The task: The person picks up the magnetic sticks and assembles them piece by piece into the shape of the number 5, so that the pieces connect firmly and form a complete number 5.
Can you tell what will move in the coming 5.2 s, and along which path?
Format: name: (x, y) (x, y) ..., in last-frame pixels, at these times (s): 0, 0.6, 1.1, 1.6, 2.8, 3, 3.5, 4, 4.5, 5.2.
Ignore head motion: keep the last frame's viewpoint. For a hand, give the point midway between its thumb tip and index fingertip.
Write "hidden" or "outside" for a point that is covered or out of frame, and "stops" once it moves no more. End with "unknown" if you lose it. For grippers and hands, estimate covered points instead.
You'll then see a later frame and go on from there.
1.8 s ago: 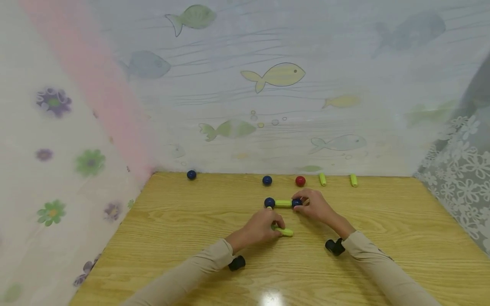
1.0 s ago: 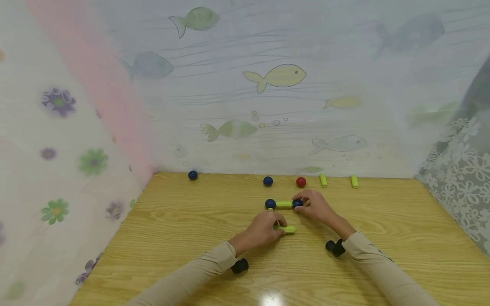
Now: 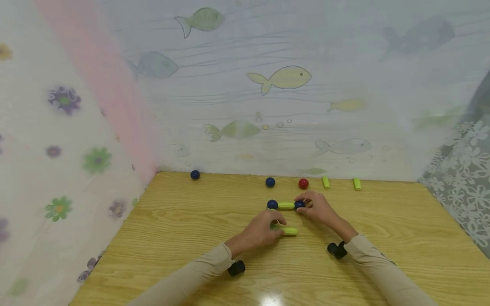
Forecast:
blue magnetic ball: (195, 175) (195, 175) (195, 175) (195, 175) (223, 182) (231, 184) (253, 194) (268, 204) (284, 211) (301, 223)
left hand: (283, 228) (234, 202) (199, 182) (192, 172) (224, 182) (232, 184) (254, 196) (268, 206) (285, 212) (302, 225)

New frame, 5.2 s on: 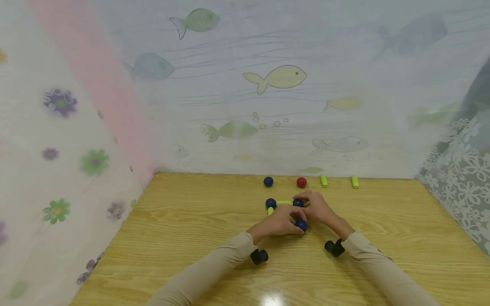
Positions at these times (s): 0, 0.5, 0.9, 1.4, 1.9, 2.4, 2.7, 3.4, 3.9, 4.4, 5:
lime green magnetic stick: (324, 181) (324, 181) (324, 181) (324, 181) (324, 181) (324, 181) (324, 181) (324, 181) (324, 181) (324, 183) (334, 207)
left hand: (302, 227) (297, 229) (297, 227) (297, 229) (284, 225) (270, 224) (272, 222) (272, 212) (273, 207) stops
right hand: (292, 203) (293, 203) (293, 204) (292, 204) (293, 204) (293, 204) (292, 204) (309, 195) (321, 179) (323, 181) (332, 209)

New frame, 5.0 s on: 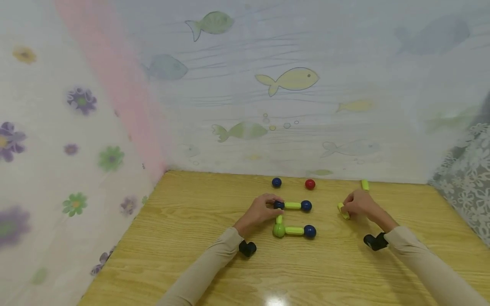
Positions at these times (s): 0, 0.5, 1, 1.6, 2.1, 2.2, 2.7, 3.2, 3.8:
lime green magnetic stick: (343, 210) (342, 222) (327, 243) (311, 246) stops
right hand: (341, 212) (338, 221) (323, 240) (307, 242) (307, 242) (307, 242) (306, 239) (311, 230) (315, 189)

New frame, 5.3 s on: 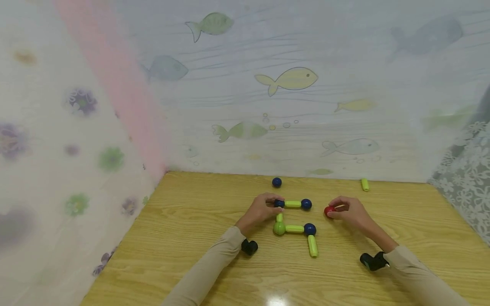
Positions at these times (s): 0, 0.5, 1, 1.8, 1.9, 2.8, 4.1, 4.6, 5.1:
red magnetic ball: (329, 212) (334, 235) (328, 260) (320, 262) (319, 262) (316, 261) stops
right hand: (325, 210) (329, 232) (322, 257) (305, 261) (305, 261) (305, 259) (305, 258) (314, 242) (341, 205)

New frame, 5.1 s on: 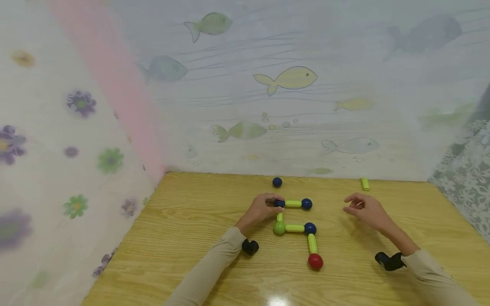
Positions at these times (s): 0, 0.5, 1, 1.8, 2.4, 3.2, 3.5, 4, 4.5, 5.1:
lime green magnetic stick: (365, 184) (365, 184) (356, 186) (347, 211) (332, 225) (298, 252) (296, 256) (297, 258) stops
right hand: (342, 205) (363, 182) (355, 191) (345, 212) (329, 226) (297, 254) (295, 258) (294, 260) stops

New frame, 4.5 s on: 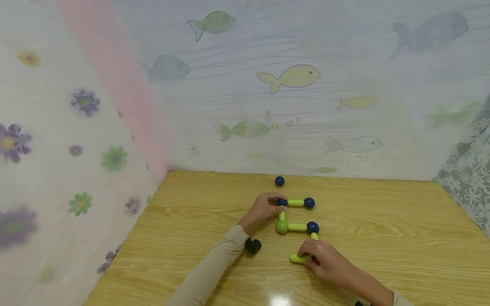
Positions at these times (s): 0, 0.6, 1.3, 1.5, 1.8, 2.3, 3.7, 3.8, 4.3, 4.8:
blue magnetic ball: (279, 181) (279, 181) (279, 181) (279, 181) (279, 181) (279, 181) (289, 196) (290, 200) (286, 238) (283, 256)
right hand: (298, 262) (298, 262) (298, 232) (296, 216) (295, 194) (281, 177) (284, 195) (285, 200) (280, 237) (276, 259)

